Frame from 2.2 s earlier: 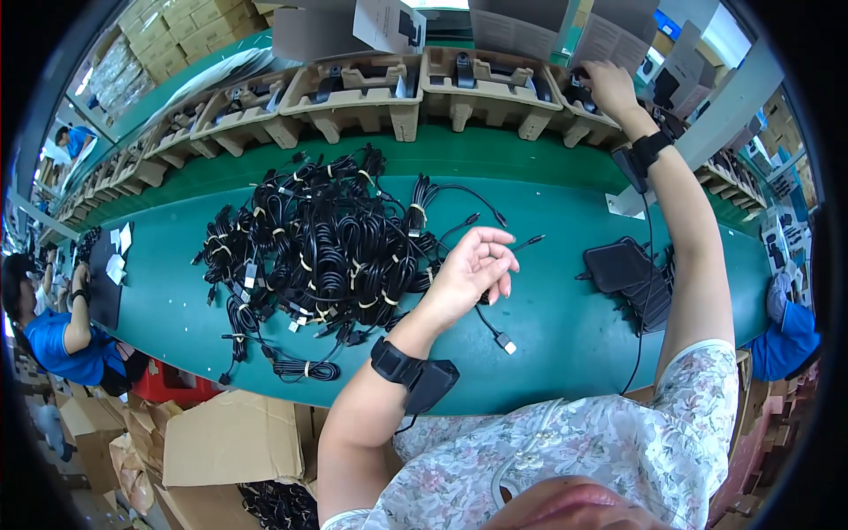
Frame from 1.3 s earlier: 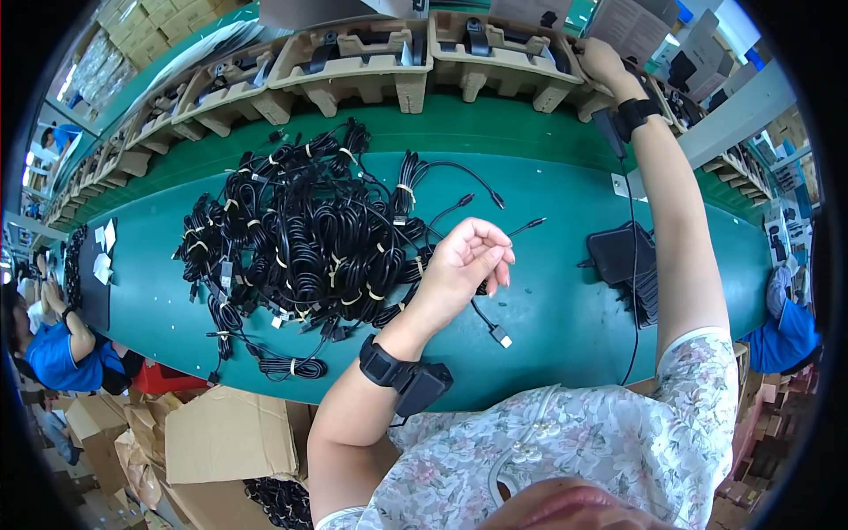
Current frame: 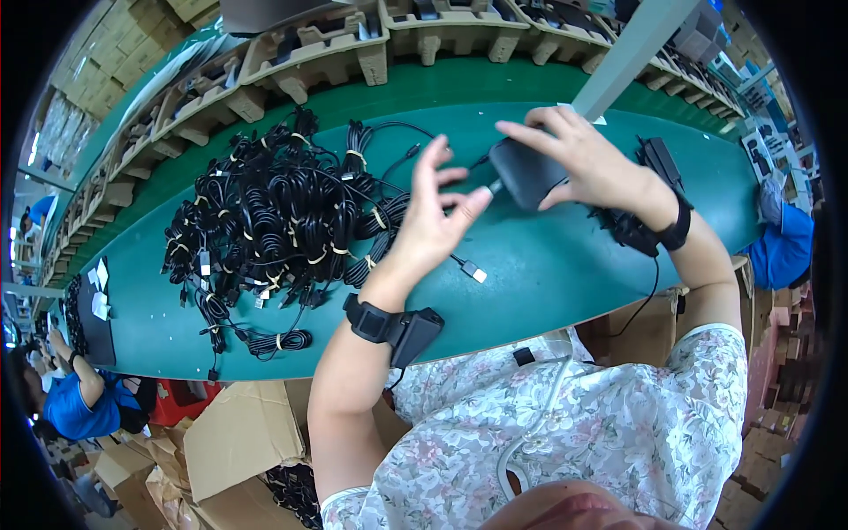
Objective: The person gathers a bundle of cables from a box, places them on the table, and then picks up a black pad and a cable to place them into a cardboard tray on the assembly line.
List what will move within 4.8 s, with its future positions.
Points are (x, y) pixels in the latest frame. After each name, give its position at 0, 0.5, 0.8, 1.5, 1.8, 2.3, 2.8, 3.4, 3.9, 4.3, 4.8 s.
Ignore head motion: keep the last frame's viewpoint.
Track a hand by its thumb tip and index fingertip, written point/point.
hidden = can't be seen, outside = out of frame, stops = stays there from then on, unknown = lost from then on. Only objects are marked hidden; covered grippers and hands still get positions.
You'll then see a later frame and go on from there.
black square pad: (529, 171) (476, 35) outside (552, 10) stops
coiled black cable: (355, 150) (355, 150) (355, 150) (378, 122) (389, 109) (448, 96) (436, 139) hidden hidden hidden hidden
open grey product box: (272, 12) (272, 12) (272, 12) (272, 12) (272, 12) (272, 12) (272, 12) (272, 12) (272, 12) outside outside
left hand: (464, 172)/(452, 153) (463, 181)/(457, 160) (469, 193)/(466, 169) (496, 195)/(499, 206) (506, 189)/(510, 198) (434, 148)/(442, 141) (449, 166)/(446, 149) (445, 176)/(438, 155) (447, 175)/(443, 156) unknown
right hand: (550, 195)/(511, 129) (505, 20)/(500, 18) outside (373, 138)/(346, 134) (391, 122)/(389, 106) (450, 104)/(426, 75) (465, 137)/(435, 113) outside outside outside outside

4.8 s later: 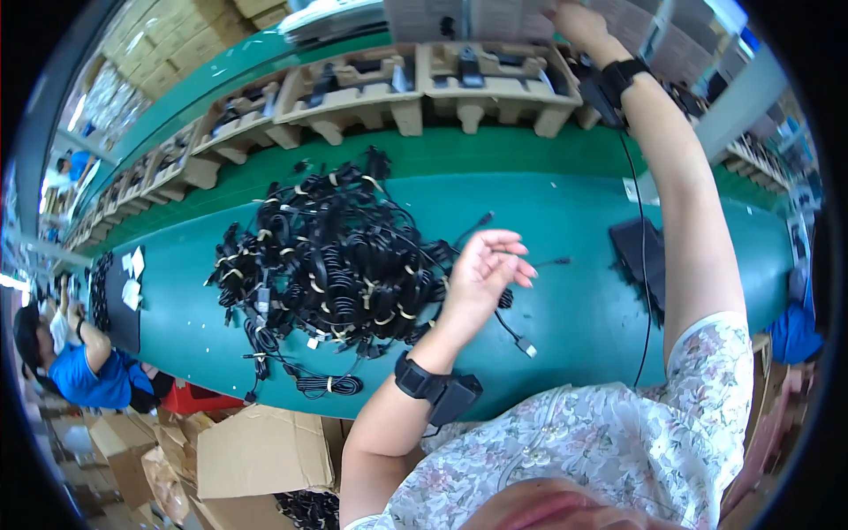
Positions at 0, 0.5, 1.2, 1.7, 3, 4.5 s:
open grey product box: (511, 19) (555, 13) (615, 12) stops
black square pad: (633, 242) (633, 245) (591, 276) (572, 268) (583, 252) (583, 252)
left hand: (518, 259)/(517, 239) (507, 253)/(507, 233) (514, 251)/(515, 233) (513, 252)/(514, 234) (527, 249)/(530, 237) (540, 258)/(531, 234)
right hand: (547, 4)/outside (646, 255)/(630, 205) (611, 312)/(586, 251) (597, 276)/(577, 263) (474, 97)/(458, 88) (548, 252)/(535, 246)

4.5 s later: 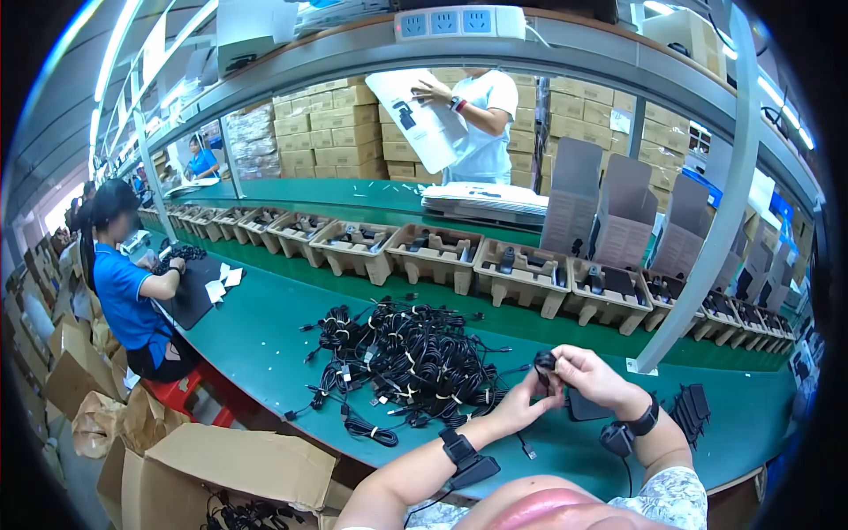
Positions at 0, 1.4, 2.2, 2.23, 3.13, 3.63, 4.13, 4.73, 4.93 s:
black square pad: (587, 404) (587, 404) (587, 404) (587, 404) (559, 414) (600, 281) (593, 266) hidden hidden
coiled black cable: (545, 363) (619, 258) hidden hidden hidden hidden hidden hidden hidden
left hand: (554, 379)/(552, 365) (546, 394)/(546, 375) (538, 397)/(538, 381) (537, 397)/(537, 381) (551, 414)/(553, 391) (546, 398)/(537, 366) (549, 400)/(542, 368) (562, 412)/(562, 402) (564, 410)/(564, 401)
right hand: (559, 365)/(552, 365) (621, 266)/(622, 253) (599, 277)/(604, 272) (600, 278)/(604, 270) (578, 420)/(570, 391) (611, 263)/(607, 256) (595, 255)/(595, 249) (464, 316)/(455, 302) (470, 315)/(455, 302)

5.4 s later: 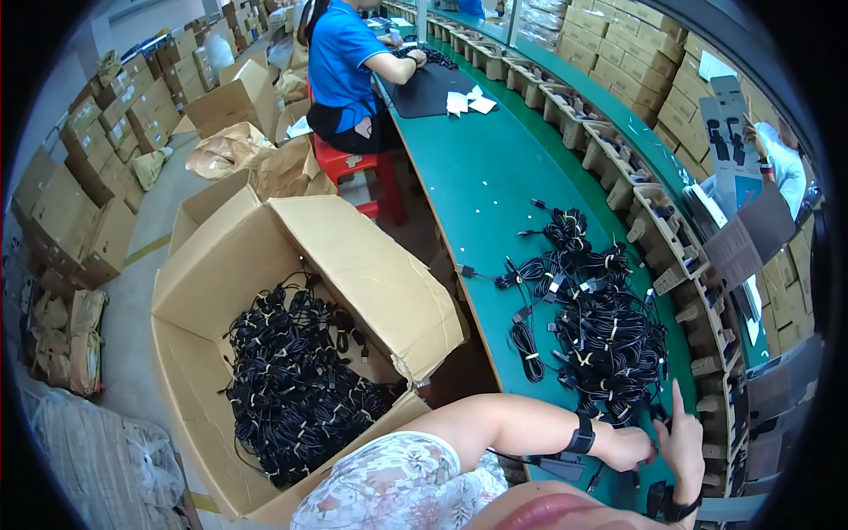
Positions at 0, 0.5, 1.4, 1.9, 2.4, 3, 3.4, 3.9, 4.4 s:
coiled black cable: (661, 423) (697, 439) (648, 463) (687, 447) (753, 409) hidden hidden hidden hidden
left hand: (634, 471)/(642, 464) (677, 445)/(678, 440) (666, 451)/(659, 469) (657, 448)/(664, 427) (651, 449)/(664, 427) (649, 442)/(659, 423) (643, 435)/(655, 420) stops
right hand: (667, 425)/(688, 376) (700, 437)/(706, 417) (681, 448)/(701, 426) (693, 456)/(703, 441) (760, 411)/(759, 415) (731, 401)/(735, 396) (728, 411)/(729, 410) (736, 422)/(748, 417) outside/(658, 519)

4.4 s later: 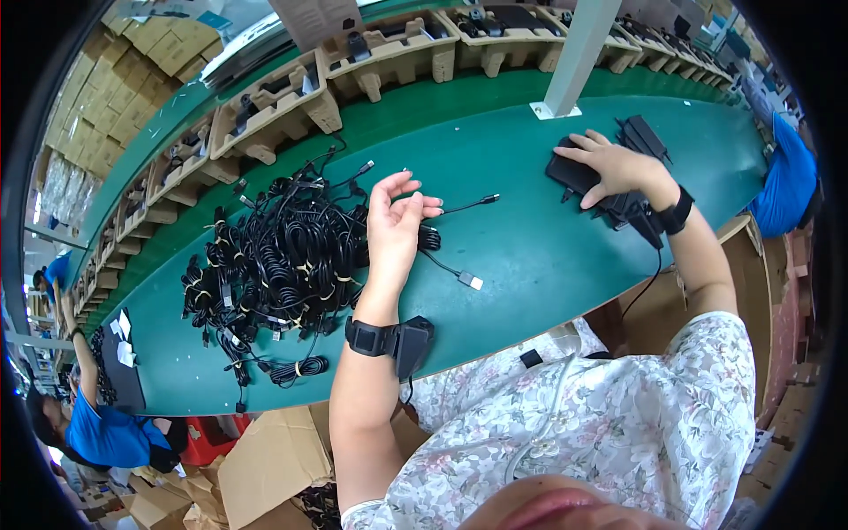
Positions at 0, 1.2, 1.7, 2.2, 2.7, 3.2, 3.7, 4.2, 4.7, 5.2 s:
black square pad: (574, 167) (455, 168) (433, 78) (434, 10) hidden hidden hidden hidden hidden hidden
coiled black cable: hidden hidden hidden hidden hidden (330, 133) (443, 159) (466, 127) (470, 112) outside
left hand: (417, 196)/(408, 176) (420, 197)/(412, 178) (420, 201)/(415, 181) (427, 197)/(422, 177) (431, 193)/(427, 176) (453, 176)/(425, 152) (523, 235)/(518, 189) (463, 185)/(465, 169) (453, 196)/(442, 168) (444, 206)/(436, 181)
right hand: (586, 193)/(565, 142) (496, 203)/(458, 142) (464, 83)/(462, 75) (447, 9)/outside (294, 145)/(277, 147) (329, 132)/(322, 127) (432, 146)/(424, 148) (472, 131)/(462, 132) (473, 117)/(460, 94) outside/(449, 4)

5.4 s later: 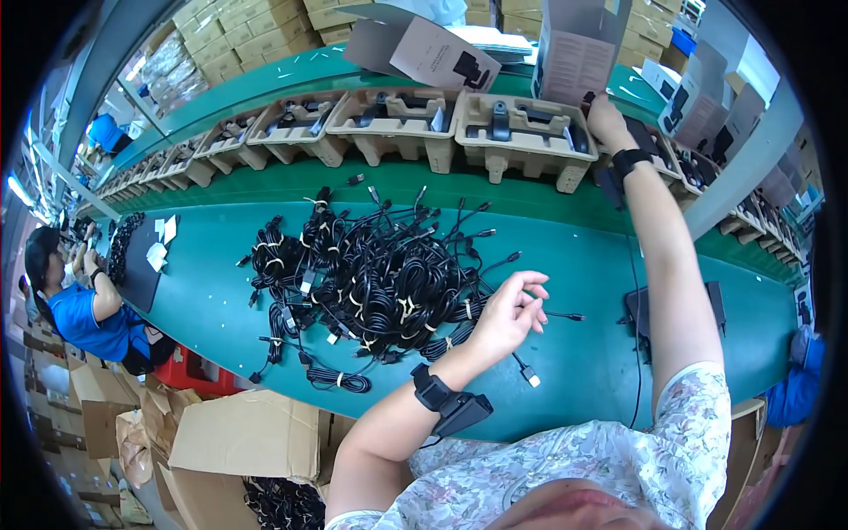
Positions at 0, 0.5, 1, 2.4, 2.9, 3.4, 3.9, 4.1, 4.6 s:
black square pad: (639, 307) (639, 307) (639, 307) (599, 107) (571, 108) hidden hidden hidden hidden
coiled black cable: hidden hidden hidden hidden hidden hidden (375, 306) (385, 300) (579, 232)
right hand: (587, 105)/(600, 106) (589, 118)/(593, 114) (648, 315)/(638, 263) (621, 83)/(616, 81) (568, 102)/(559, 90) (379, 316)/(350, 309) (395, 319)/(379, 301) (399, 318)/(392, 294) (581, 244)/(567, 235)

